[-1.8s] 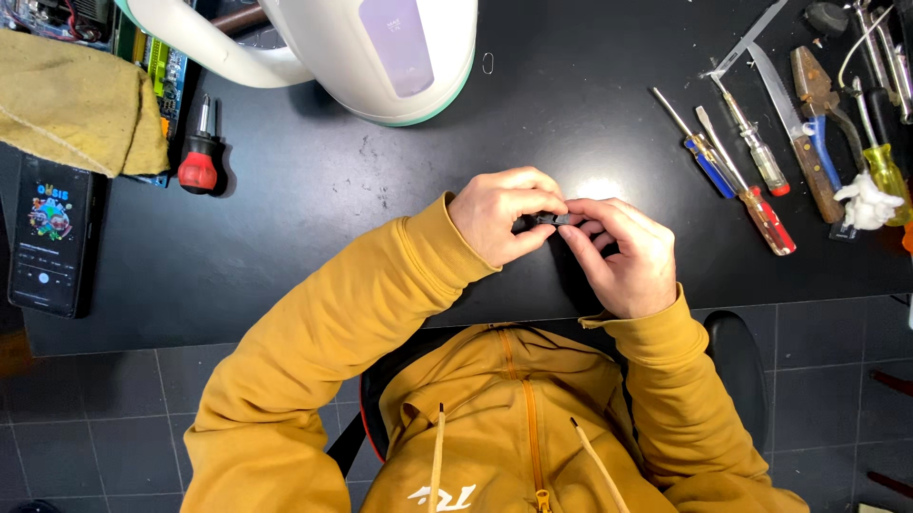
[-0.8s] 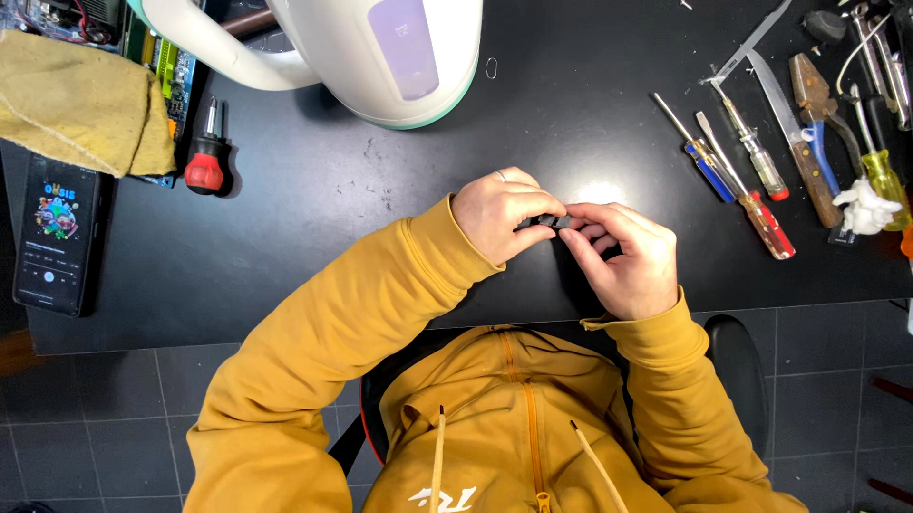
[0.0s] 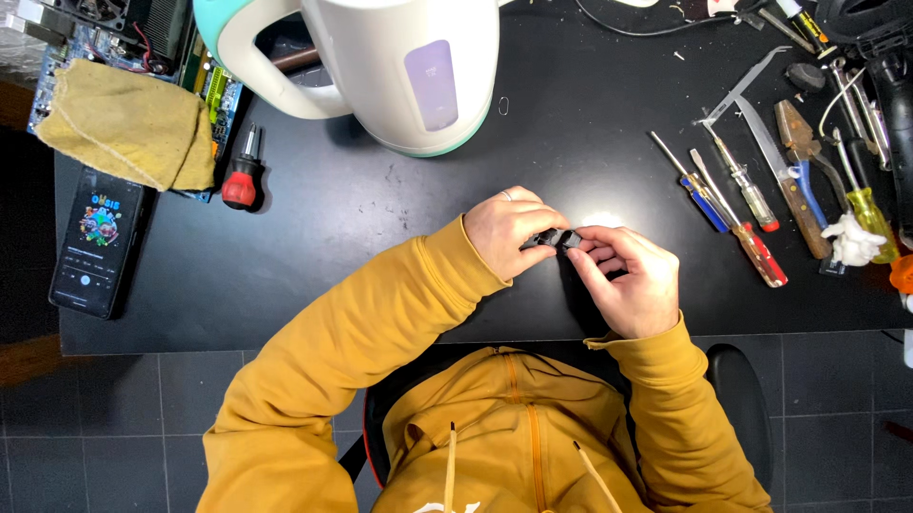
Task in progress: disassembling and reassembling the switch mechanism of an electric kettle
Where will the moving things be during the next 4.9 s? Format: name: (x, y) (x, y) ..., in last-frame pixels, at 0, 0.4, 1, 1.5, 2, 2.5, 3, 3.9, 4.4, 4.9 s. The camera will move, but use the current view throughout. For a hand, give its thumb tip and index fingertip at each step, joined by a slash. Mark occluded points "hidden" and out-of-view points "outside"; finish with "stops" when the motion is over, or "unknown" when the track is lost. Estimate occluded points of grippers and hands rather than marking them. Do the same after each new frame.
left hand: (554, 250)/(566, 226) (553, 250)/(565, 226) (549, 244)/(564, 221) (552, 248)/(567, 220) (551, 252)/(564, 213) (549, 244)/(564, 210) (557, 250)/(564, 213) (285, 152)/(243, 134) (220, 57)/outside (221, 59)/outside

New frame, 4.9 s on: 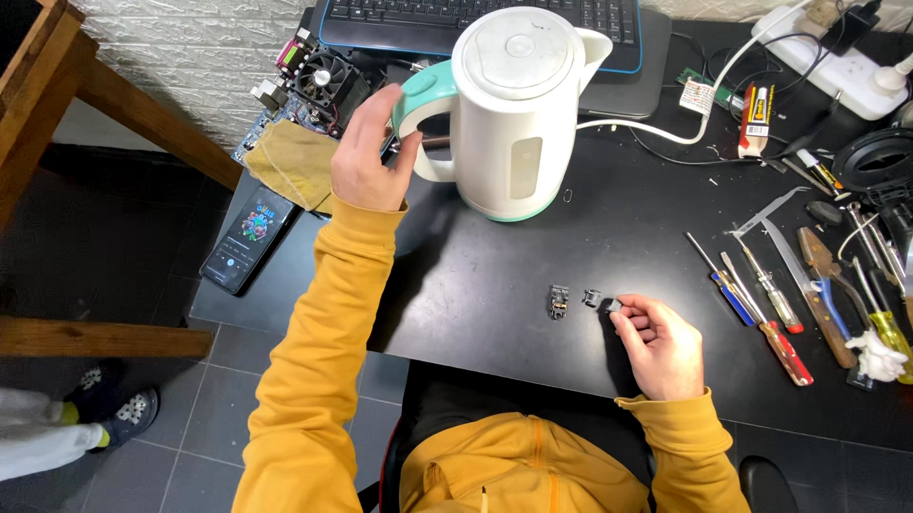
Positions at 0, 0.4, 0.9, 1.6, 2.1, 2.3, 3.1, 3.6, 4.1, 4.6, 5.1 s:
small black plastic switch rocker: (592, 298) (592, 298) (592, 298) (592, 298) (601, 292) stops
black plastic switch lever cap: (611, 306) (612, 311) (613, 306) (615, 299) (618, 294) (626, 300) (623, 301) (623, 298) (627, 297) (625, 291) (617, 293)
left hand: (411, 125)/(397, 90) (444, 235)/(429, 254) (541, 306)/(545, 267) (575, 318)/(610, 273) (599, 300)/(620, 272) (604, 300)/(615, 281) (607, 305)/(616, 287) (608, 309)/(613, 295) (609, 301)/(617, 292) (602, 294)/(609, 285) (603, 296)/(609, 289)
right hand: (618, 316)/(619, 302) (622, 318)/(627, 300) (648, 314)/(657, 295) (618, 308)/(622, 293) (620, 307)/(620, 297) (621, 308)/(624, 292) (624, 307)/(626, 293) (622, 304)/(631, 289) (626, 301)/(633, 296) (624, 298)/(627, 284) (612, 296)/(615, 286)

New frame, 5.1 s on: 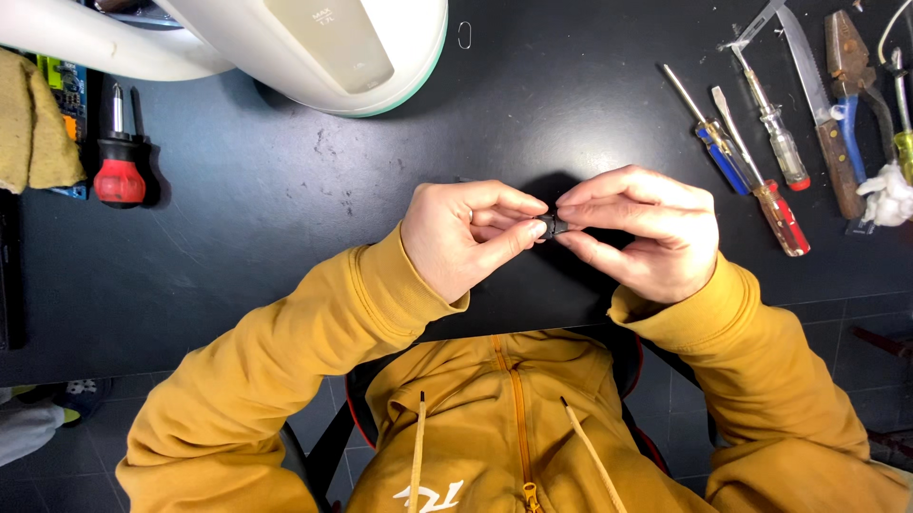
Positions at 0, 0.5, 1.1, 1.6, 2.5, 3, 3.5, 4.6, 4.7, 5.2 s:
black plastic switch lever cap: (559, 225) (564, 223) (563, 233) (561, 237) (559, 241) (559, 245) (555, 246) (572, 249) stops
left hand: (540, 226)/(547, 212) (533, 222)/(536, 200) (539, 227)/(547, 210) (539, 233)/(550, 216) (537, 238)/(543, 219) (540, 243)/(545, 226) (539, 242)/(539, 221) (548, 257)/(556, 216) stops
right hand: (553, 228)/(556, 217) (564, 239)/(597, 190) (549, 237)/(556, 220) (543, 245)/(557, 228) (543, 247)/(552, 232) (543, 254)/(555, 238) (544, 255)/(545, 242) (569, 258)/(567, 243) stops

